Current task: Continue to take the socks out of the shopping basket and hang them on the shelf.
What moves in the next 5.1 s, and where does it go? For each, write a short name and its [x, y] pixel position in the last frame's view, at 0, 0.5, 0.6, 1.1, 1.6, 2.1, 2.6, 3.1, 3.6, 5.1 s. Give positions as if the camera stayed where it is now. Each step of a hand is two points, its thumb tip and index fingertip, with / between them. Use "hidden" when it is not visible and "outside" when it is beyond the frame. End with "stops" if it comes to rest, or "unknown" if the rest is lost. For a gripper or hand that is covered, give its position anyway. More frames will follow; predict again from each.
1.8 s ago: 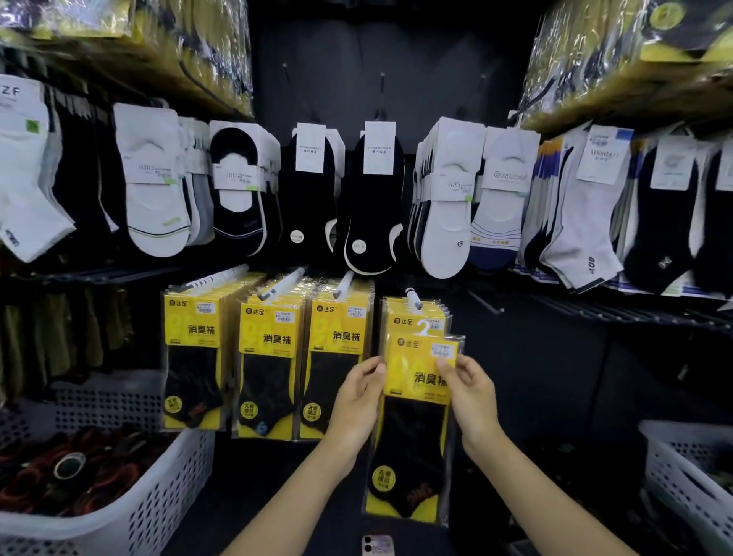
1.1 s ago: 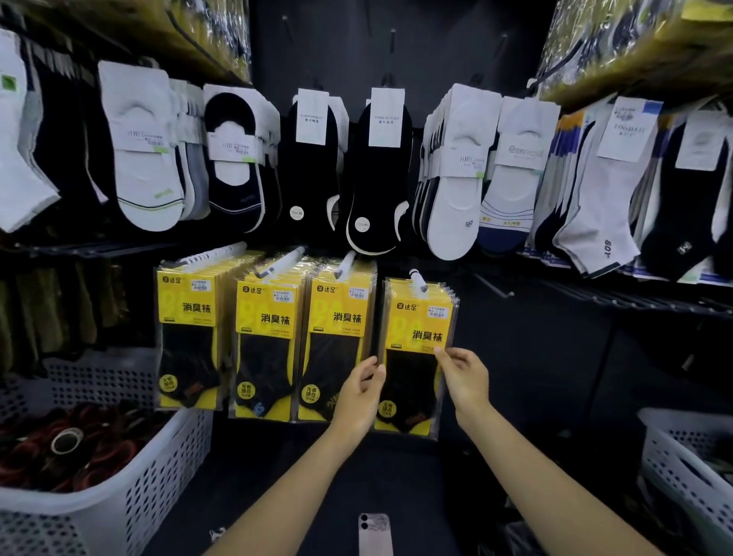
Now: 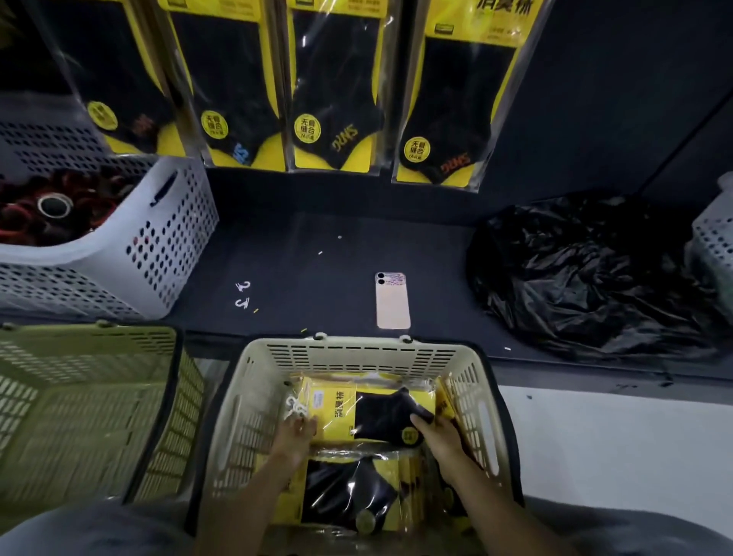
black socks in yellow pack: [369, 414] [366, 366] [365, 341] [371, 266] [440, 269] [497, 78] [464, 45] outside outside hidden
grey socks in yellow pack: hidden hidden hidden hidden [343, 256] [315, 118] [331, 56] [356, 61] [455, 128] outside
black socks with yellow logo in yellow pack: hidden hidden hidden hidden hidden hidden hidden hidden [350, 45] [383, 57]
left hand: [317, 415]/[304, 415] [318, 371]/[299, 377] [322, 345]/[326, 356] [353, 227]/[344, 216] [355, 158]/[372, 161] outside/[280, 50] outside outside outside outside/[363, 17]
right hand: [409, 416]/[425, 418] [402, 357]/[410, 358] [409, 338]/[414, 333] [457, 232]/[480, 201] [472, 180]/[462, 171] outside outside outside outside outside

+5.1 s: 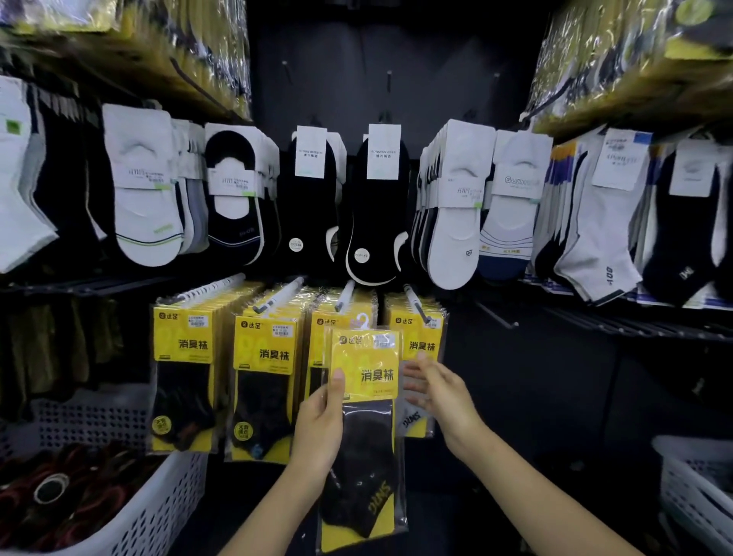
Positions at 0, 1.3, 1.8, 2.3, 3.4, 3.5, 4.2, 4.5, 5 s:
black socks with yellow logo in yellow pack: [363, 436] [423, 393] [417, 378] [411, 375] stops
black socks in yellow pack: hidden hidden hidden outside outside outside [378, 544] [395, 535] [443, 422]
black socks with yellow logo in yellow pack: hidden hidden hidden hidden hidden hidden outside outside [320, 444]
left hand: [341, 369]/[353, 395] [401, 359]/[387, 346] [403, 400]/[386, 385] outside outside outside [357, 515]/[338, 508] [368, 477]/[358, 480] [301, 385]/[273, 431]
right hand: [417, 354]/[401, 363] [435, 341]/[434, 345] [444, 392]/[451, 389] outside outside outside [429, 516]/[423, 483] [420, 446]/[415, 429] [459, 360]/[448, 356]

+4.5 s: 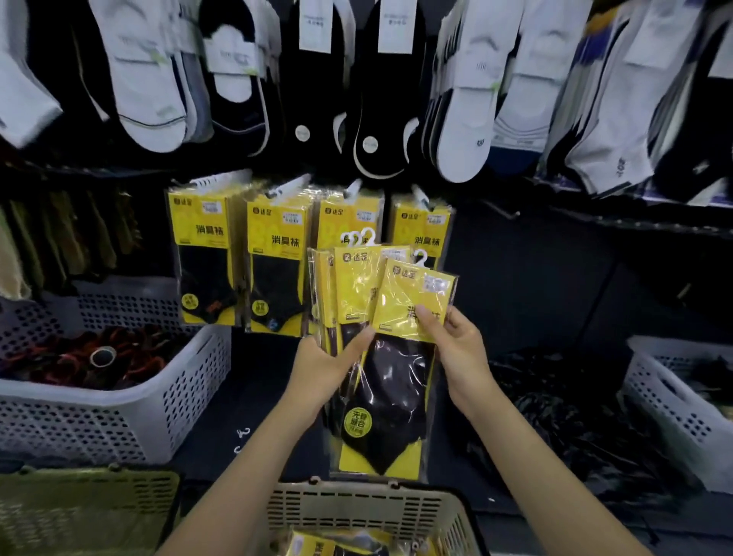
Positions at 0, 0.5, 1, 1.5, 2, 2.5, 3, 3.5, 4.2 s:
black socks in yellow pack: [392, 369] [438, 298] [413, 271] [417, 246] [417, 246] [417, 246] hidden hidden hidden
black socks with yellow logo in yellow pack: [349, 332] [333, 253] [333, 223] [348, 239] [402, 283] [434, 260] [415, 256] [416, 207] [416, 207]
black socks with red logo in yellow pack: hidden hidden hidden hidden [331, 304] [341, 287] [341, 297] [365, 317] [440, 303]
black socks in yellow pack: hidden hidden hidden hidden hidden hidden hidden [323, 277] [340, 294]
left hand: [371, 328]/[362, 335] [312, 258]/[288, 298] [315, 247]/[299, 282] [336, 261]/[327, 285] [319, 256]/[300, 297] [324, 240]/[306, 281] [322, 255]/[304, 291] [361, 270]/[350, 299] [326, 252]/[304, 290]
right hand: [416, 311]/[413, 301] [458, 247]/[449, 243] [430, 241]/[431, 251] [387, 247]/[380, 253] [418, 264]/[411, 262] [447, 248]/[442, 245] [436, 261]/[438, 274] [398, 253]/[387, 259] [467, 243]/[457, 241]

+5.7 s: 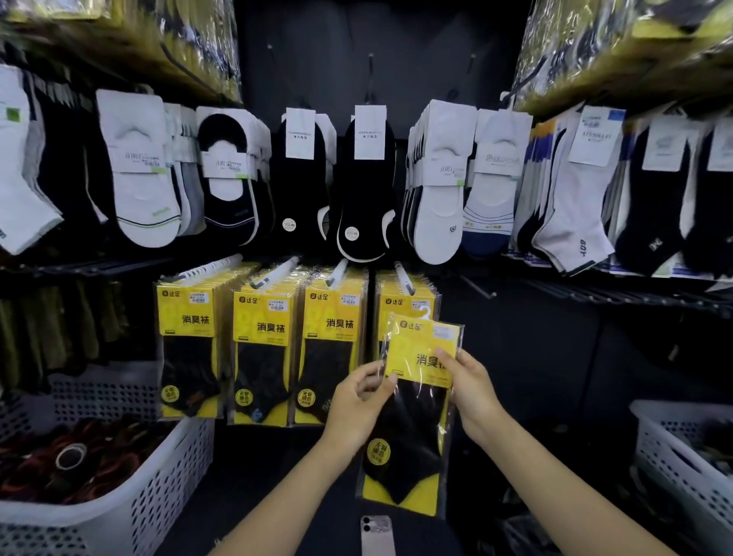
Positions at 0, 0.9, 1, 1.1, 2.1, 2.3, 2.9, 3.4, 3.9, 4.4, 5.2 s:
black socks in yellow pack: [412, 413] [393, 352] [393, 352] [387, 350] [469, 318] stops
black socks with red logo in yellow pack: hidden hidden hidden hidden outside outside outside [363, 482] [482, 458] [544, 396] [487, 351]
white socks in yellow pack: hidden hidden hidden hidden hidden hidden hidden hidden [407, 425] [397, 386] [405, 388]
left hand: [396, 375]/[387, 359] [387, 352]/[370, 334] [385, 356]/[369, 339] [380, 365]/[366, 347] outside outside outside [361, 455]/[354, 447] [437, 416]/[417, 402] [383, 352]/[388, 368] [395, 350]/[395, 366]
right hand: [437, 348]/[427, 344] [422, 331]/[425, 338] [429, 342]/[435, 346] [433, 352]/[439, 354] outside outside outside [434, 493]/[433, 469] [467, 381]/[462, 377] [526, 349]/[518, 346] [509, 354]/[509, 361]

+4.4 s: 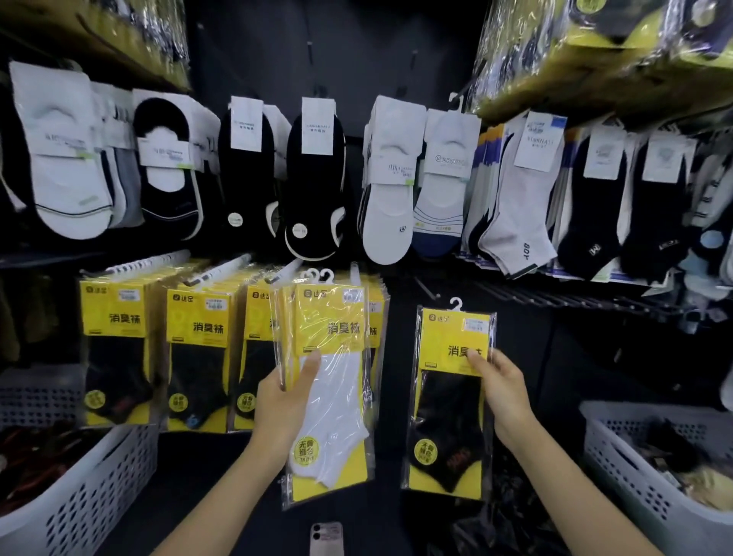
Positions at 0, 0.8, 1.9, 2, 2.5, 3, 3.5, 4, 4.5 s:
black socks with red logo in yellow pack: [451, 401] [398, 354] [398, 354] [398, 354] hidden hidden hidden hidden hidden
white socks in yellow pack: [329, 390] [335, 393] [437, 382] [432, 381] [426, 374] [435, 334] [435, 334] hidden hidden
white socks in yellow pack: hidden hidden [329, 383] [332, 384] [348, 398] [374, 413] [453, 389] [423, 372] [440, 315]
grey socks in yellow pack: hidden hidden hidden hidden [314, 368] [343, 369] [334, 382] [346, 385] [399, 410]
left hand: [316, 354]/[324, 370] [326, 352]/[330, 368] [315, 341]/[328, 374] [314, 341]/[330, 360] [342, 352]/[344, 374] [376, 368]/[370, 367] [328, 339]/[320, 372] [339, 342]/[330, 377] [402, 371]/[406, 396]
right hand: [468, 351]/[460, 348] [456, 356]/[456, 364] [453, 335]/[448, 332] [447, 333]/[442, 330] [442, 337]/[442, 340] [413, 342]/[411, 341] [473, 328]/[474, 322] [444, 330]/[449, 337] [429, 340]/[419, 340]

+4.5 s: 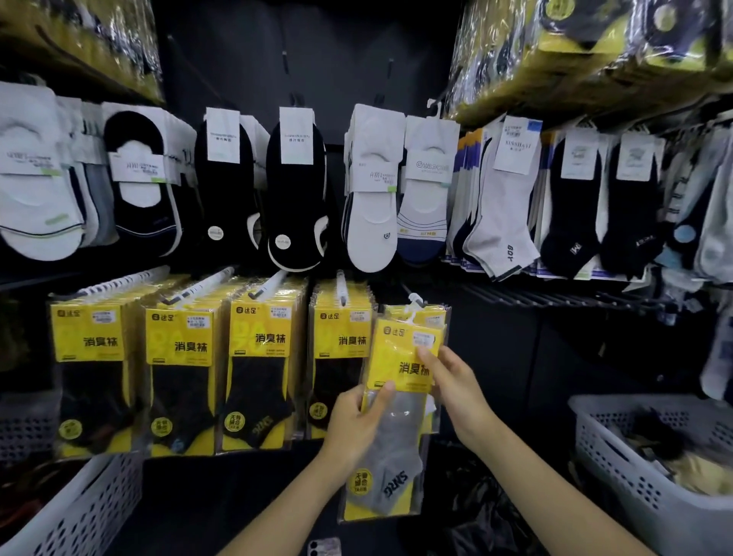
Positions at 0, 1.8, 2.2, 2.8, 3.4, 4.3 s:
grey socks in yellow pack: [392, 418] [420, 362] stops
grey socks in yellow pack: hidden outside outside outside outside [407, 445]
left hand: [393, 381]/[399, 405] outside unknown
right hand: [419, 347]/[409, 347] outside outside outside outside [425, 392]/[418, 388]

